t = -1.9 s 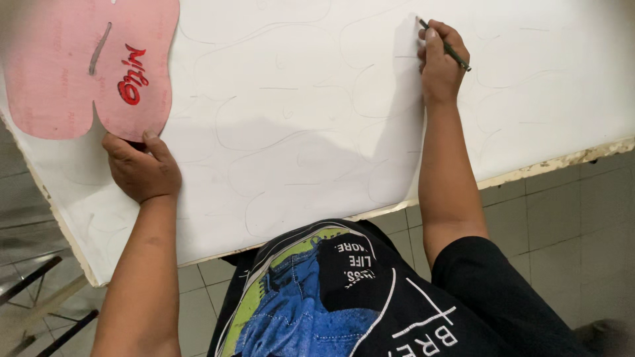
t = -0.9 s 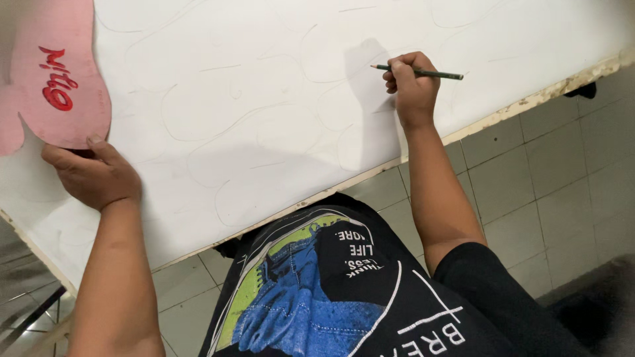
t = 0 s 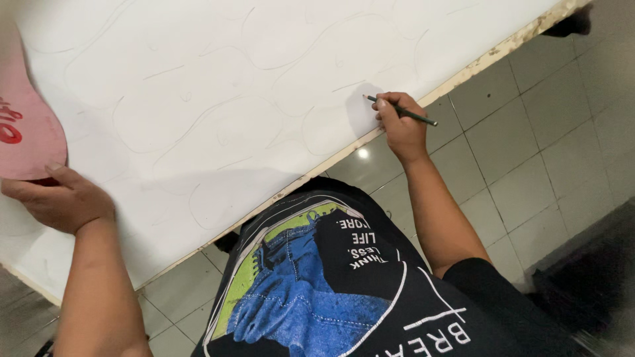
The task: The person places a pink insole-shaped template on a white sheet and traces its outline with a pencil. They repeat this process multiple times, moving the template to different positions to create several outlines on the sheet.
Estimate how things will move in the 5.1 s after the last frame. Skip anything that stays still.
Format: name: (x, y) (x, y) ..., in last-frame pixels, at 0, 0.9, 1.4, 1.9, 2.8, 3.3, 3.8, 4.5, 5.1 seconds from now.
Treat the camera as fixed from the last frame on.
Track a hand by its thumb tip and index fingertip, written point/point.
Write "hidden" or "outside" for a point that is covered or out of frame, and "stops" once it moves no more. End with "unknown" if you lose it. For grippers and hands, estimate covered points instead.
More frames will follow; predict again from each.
pink double-insole template marked Nito 37/36: (18, 114) (96, 35) (157, 12) (157, 14) (167, 17) (176, 6) (312, 6) outside outside
dark green pencil: (401, 110) (501, 60) (491, 58) (492, 7) outside outside outside (404, 4) (390, 110)
large white sheet: (228, 99) (228, 99) (228, 99) (228, 99) (228, 99) (228, 99) (228, 99) (228, 99) (258, 87)
left hand: (58, 182)/outside (169, 110)/(160, 110) (219, 88)/(198, 88) (223, 86)/(200, 89) (234, 81)/(211, 86) (237, 73)/(215, 76) (301, 93)/(300, 86) (166, 235)/(150, 265) (260, 196)/(233, 177)
right hand: (382, 104)/(378, 101) (483, 46)/(478, 38) (473, 45)/(466, 47) outside outside outside outside (387, 33)/outside (392, 114)/(385, 101)

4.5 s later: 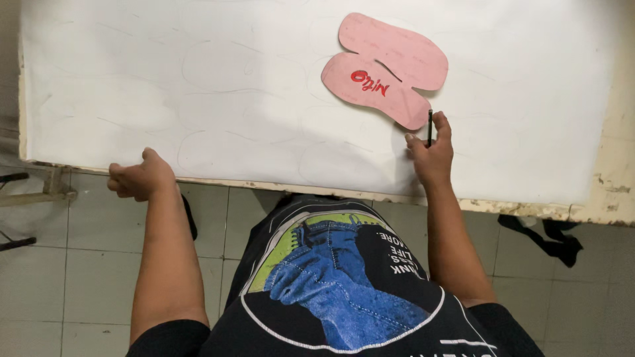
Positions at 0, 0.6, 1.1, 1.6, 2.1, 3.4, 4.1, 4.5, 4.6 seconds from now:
pink double-insole template marked Nito 37/36: (387, 69) (385, 80) (385, 80) (385, 80) (385, 80) (346, 145) (277, 20) (281, 23) (281, 24)
dark green pencil: (430, 129) (377, 189) (379, 161) (418, 181) (401, 231) (399, 171) (318, 49) (313, 47) (312, 47)
large white sheet: (313, 94) (297, 116) (299, 93) (312, 112) (311, 138) outside stops
left hand: (150, 155)/(116, 167) (241, 179)/(234, 151) (261, 177)/(255, 145) (230, 171)/(241, 162) (205, 213)/(223, 199) (284, 172)/(265, 137) (185, 72)/(172, 44) (168, 73)/(159, 43) (165, 73)/(156, 43)
right hand: (407, 138)/(428, 121) (376, 194)/(377, 179) (394, 163)/(393, 141) (433, 185)/(429, 182) (414, 227)/(408, 224) (380, 187)/(381, 177) (301, 67)/(309, 51) stops

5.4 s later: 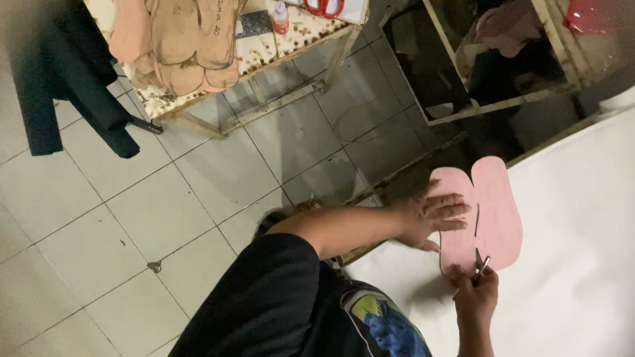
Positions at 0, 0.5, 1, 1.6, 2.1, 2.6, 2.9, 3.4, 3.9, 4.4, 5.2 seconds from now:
pink double-insole template marked Nito 37/36: (477, 218) (474, 202) (471, 197) (473, 190) (492, 250) (405, 246) (274, 133) (178, 40) hidden hidden hidden
dark green pencil: (481, 270) (485, 283) (486, 287) (468, 275) (451, 272) (426, 281) (424, 278) (422, 282) outside outside outside
left hand: (436, 253)/(463, 224) (437, 260)/(465, 243) (436, 260)/(465, 242) (422, 256)/(452, 233) (408, 233)/(424, 188) (363, 207)/(365, 199) (262, 133)/(258, 126) (216, 77)/(223, 82) (401, 291)/(414, 267) (393, 288)/(405, 261) (393, 287)/(404, 261)
right hand: (458, 267)/(473, 265) (459, 282)/(471, 280) (460, 285)/(479, 285) (447, 275)/(458, 276) (432, 265)/(439, 262) (408, 278)/(409, 279) (408, 276)/(408, 275) (408, 280)/(409, 283) outside outside outside

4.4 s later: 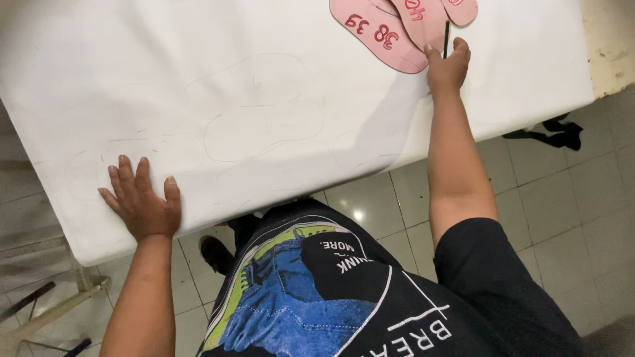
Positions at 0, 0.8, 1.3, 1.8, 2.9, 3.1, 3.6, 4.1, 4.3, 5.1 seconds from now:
pink double-insole template marked Nito 37/36: hidden hidden hidden outside outside outside outside outside (53, 85) outside
dark green pencil: (446, 42) (449, 28) (500, 35) (437, 27) (333, 70) (336, 66) (226, 106) (212, 154) (224, 121) (201, 34)
pink double-insole template marked 38 39: (382, 30) (382, 30) (382, 30) (392, 7) (383, 8) stops
pink double-insole template marked 40: (435, 15) (429, 8) (492, 8) (455, 27) stops
left hand: (169, 182)/(144, 162) (171, 182)/(146, 162) (172, 181)/(147, 161) (176, 165)/(147, 145) outside outside (34, 160)/(70, 177) (149, 156)/(168, 153) (180, 152)/(189, 149) (78, 103)/(54, 85)
right hand: (423, 45)/(459, 34) (417, 47)/(443, 38) (470, 37)/(481, 46) (407, 53)/(420, 37) (324, 82)/(340, 80) (329, 79)/(346, 75) (220, 116)/(224, 105) (203, 175)/(197, 153) (209, 134)/(213, 127) (184, 56)/(196, 44)

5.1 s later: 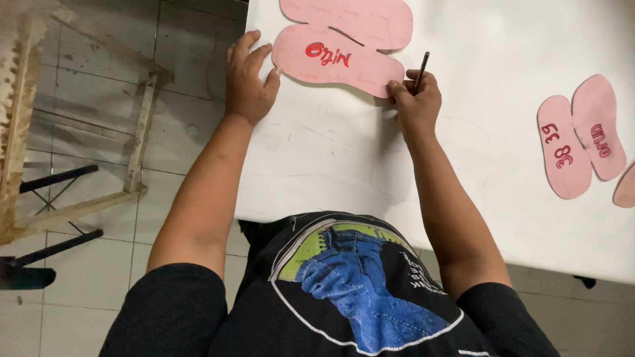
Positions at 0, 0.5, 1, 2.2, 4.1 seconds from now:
dark green pencil: (421, 73) (409, 77) (410, 77) (386, 21) outside
left hand: (277, 72)/(270, 48) (277, 68)/(269, 46) (276, 69)/(269, 47) (353, 88)/(343, 71) (346, 103)/(343, 76)
right hand: (393, 83)/(406, 75) (383, 94)/(399, 71) (383, 95)/(398, 72) (370, 37)/(373, 39) outside

